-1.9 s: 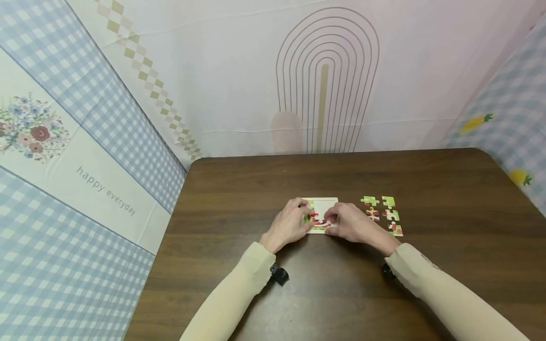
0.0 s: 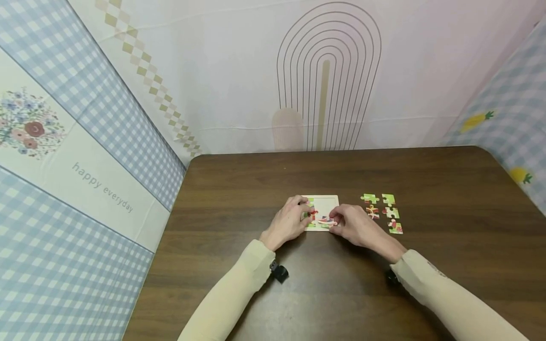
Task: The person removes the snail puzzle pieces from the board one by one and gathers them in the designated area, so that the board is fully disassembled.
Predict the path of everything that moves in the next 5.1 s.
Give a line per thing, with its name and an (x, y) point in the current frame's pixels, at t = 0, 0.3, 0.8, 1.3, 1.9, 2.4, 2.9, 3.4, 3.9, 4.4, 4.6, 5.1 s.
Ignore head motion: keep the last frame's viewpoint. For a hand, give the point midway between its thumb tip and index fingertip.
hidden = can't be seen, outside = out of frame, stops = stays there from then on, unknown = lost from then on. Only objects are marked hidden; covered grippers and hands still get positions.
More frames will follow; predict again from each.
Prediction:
red and white snail puzzle piece: (327, 223) (339, 224) (361, 228) (375, 228) (375, 228) (374, 228) hidden hidden hidden hidden hidden hidden
right hand: (332, 224) (344, 226) (365, 231) (377, 232) (378, 230) (376, 225) (343, 211) (321, 205) (315, 203) (316, 203) (315, 202) (314, 206)

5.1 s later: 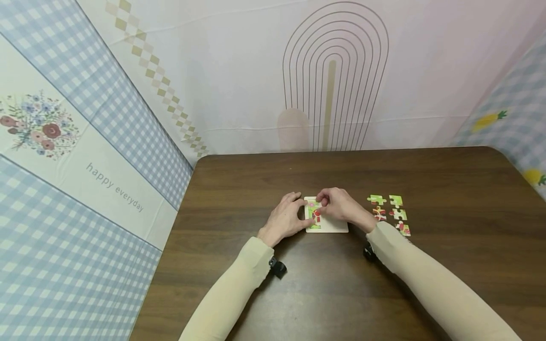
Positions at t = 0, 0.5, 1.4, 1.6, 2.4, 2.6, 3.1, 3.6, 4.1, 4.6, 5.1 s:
green and pink corner puzzle piece: (315, 205) (315, 206) (358, 194) stops
right hand: (319, 207) (320, 209) (364, 195) (364, 196) (365, 190) (362, 188) (333, 207) (324, 217) stops

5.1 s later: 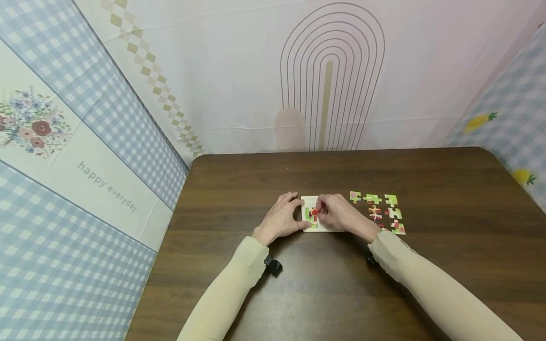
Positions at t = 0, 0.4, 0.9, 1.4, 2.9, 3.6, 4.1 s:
green and red edge puzzle piece: (311, 212) (311, 210) (320, 210) (348, 210) (358, 210) stops
right hand: (322, 214) (319, 211) (328, 212) (354, 213) (359, 212) (317, 223) (317, 224)

